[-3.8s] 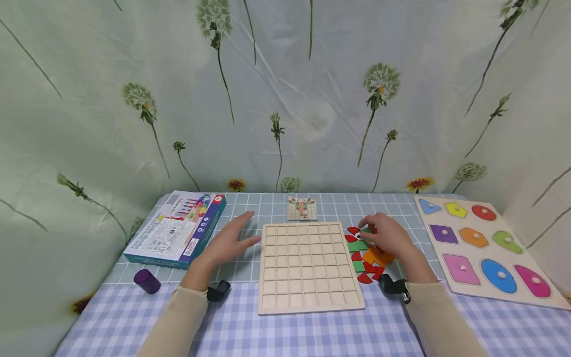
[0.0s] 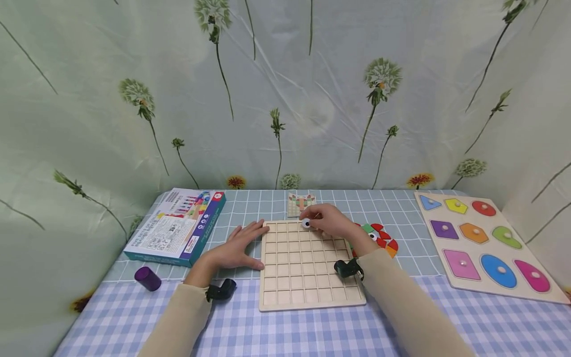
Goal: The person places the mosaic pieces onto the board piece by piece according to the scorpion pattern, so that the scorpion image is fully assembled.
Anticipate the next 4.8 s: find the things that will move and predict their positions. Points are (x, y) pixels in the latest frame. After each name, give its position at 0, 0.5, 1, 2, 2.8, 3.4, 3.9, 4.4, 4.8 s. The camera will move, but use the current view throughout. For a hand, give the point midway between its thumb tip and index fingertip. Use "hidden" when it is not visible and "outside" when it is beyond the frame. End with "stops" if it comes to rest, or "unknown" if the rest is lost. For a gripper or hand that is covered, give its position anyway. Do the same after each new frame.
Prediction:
white square eye tile: (306, 223) (296, 224) stops
right hand: (303, 222) (292, 221) (289, 225) (288, 227) (303, 220) (336, 212) (354, 219) (363, 233) (367, 238)

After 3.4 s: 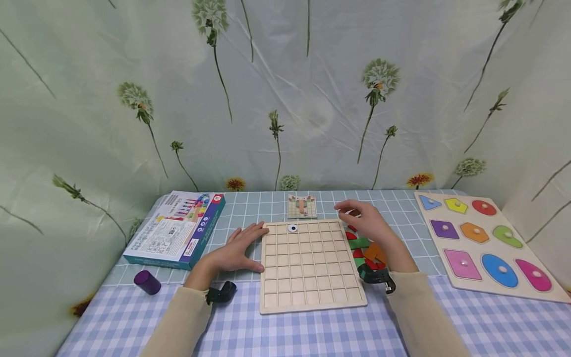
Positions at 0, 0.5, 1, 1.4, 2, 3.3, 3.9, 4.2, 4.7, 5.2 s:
white square eye tile: (372, 237) (372, 237) (372, 237) (371, 237) (372, 237) (356, 213) (336, 215) (330, 218) (319, 224) (316, 224)
right hand: (336, 213) (354, 220) (363, 234) (367, 239) (369, 239) (351, 217) (334, 217) (328, 219) (316, 224) (314, 226)

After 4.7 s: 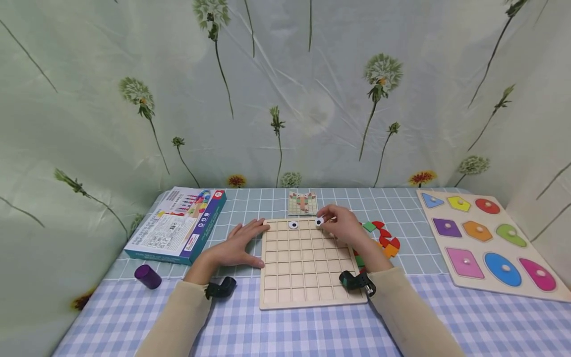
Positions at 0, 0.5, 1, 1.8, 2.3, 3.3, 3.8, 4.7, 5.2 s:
right hand: (317, 222) (315, 223) (315, 222) (314, 224) (315, 225) (350, 221) (352, 226) (351, 221) (349, 217)

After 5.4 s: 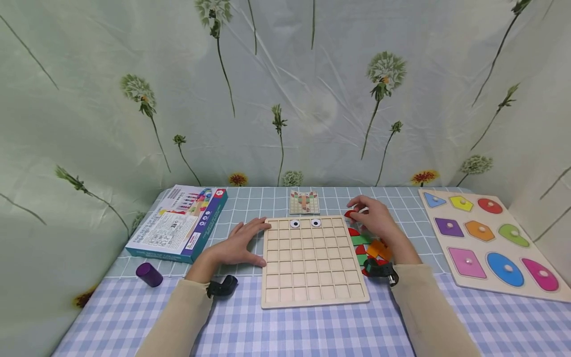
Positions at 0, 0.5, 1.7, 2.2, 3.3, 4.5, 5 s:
red quarter-circle tile: (349, 213) (336, 216) (328, 222) stops
right hand: (348, 212) (335, 213) (327, 221) (326, 221) (340, 215) (375, 225) (376, 225)

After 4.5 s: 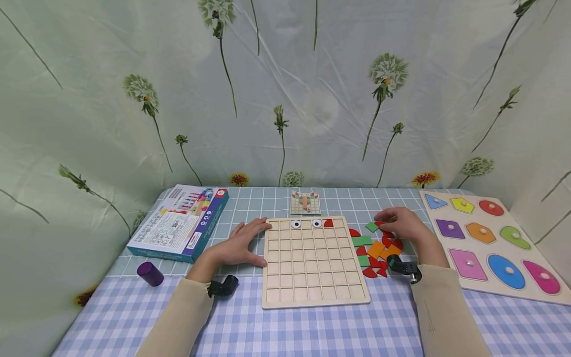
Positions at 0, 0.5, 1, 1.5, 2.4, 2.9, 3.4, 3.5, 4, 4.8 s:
red quarter-circle tile: (380, 223) (380, 223) (380, 221) (378, 217) (359, 221) (349, 224) (343, 230) stops
right hand: (376, 226) (377, 226) (378, 224) (376, 216) (356, 218) (349, 224) (342, 228) stops

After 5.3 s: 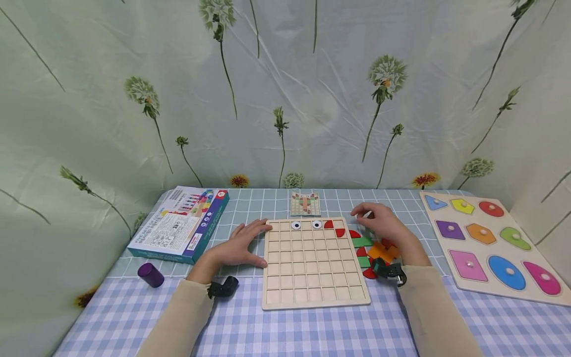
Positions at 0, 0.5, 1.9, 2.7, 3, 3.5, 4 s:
green square tile: (371, 228) (371, 228) (367, 225) (350, 224) (342, 226) (333, 232) (330, 233)
right hand: (353, 219) (366, 219) (365, 226) (348, 225) (341, 228) (332, 233) (329, 235)

